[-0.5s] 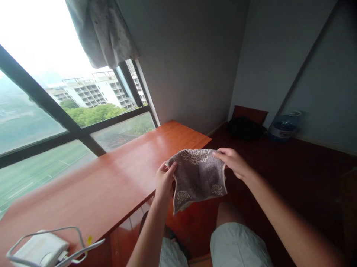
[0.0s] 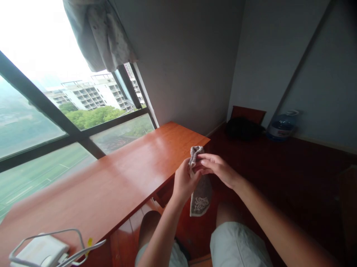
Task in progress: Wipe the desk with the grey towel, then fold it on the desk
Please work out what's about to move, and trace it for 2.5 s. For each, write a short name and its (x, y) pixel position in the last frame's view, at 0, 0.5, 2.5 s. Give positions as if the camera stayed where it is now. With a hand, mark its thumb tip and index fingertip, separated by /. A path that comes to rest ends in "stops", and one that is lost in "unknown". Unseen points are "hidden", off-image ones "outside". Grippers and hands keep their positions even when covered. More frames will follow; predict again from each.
grey patterned towel: (199, 182) (193, 185) (179, 151)
left hand: (200, 170)/(198, 163) (185, 164)/(185, 163) (173, 162)/(176, 159)

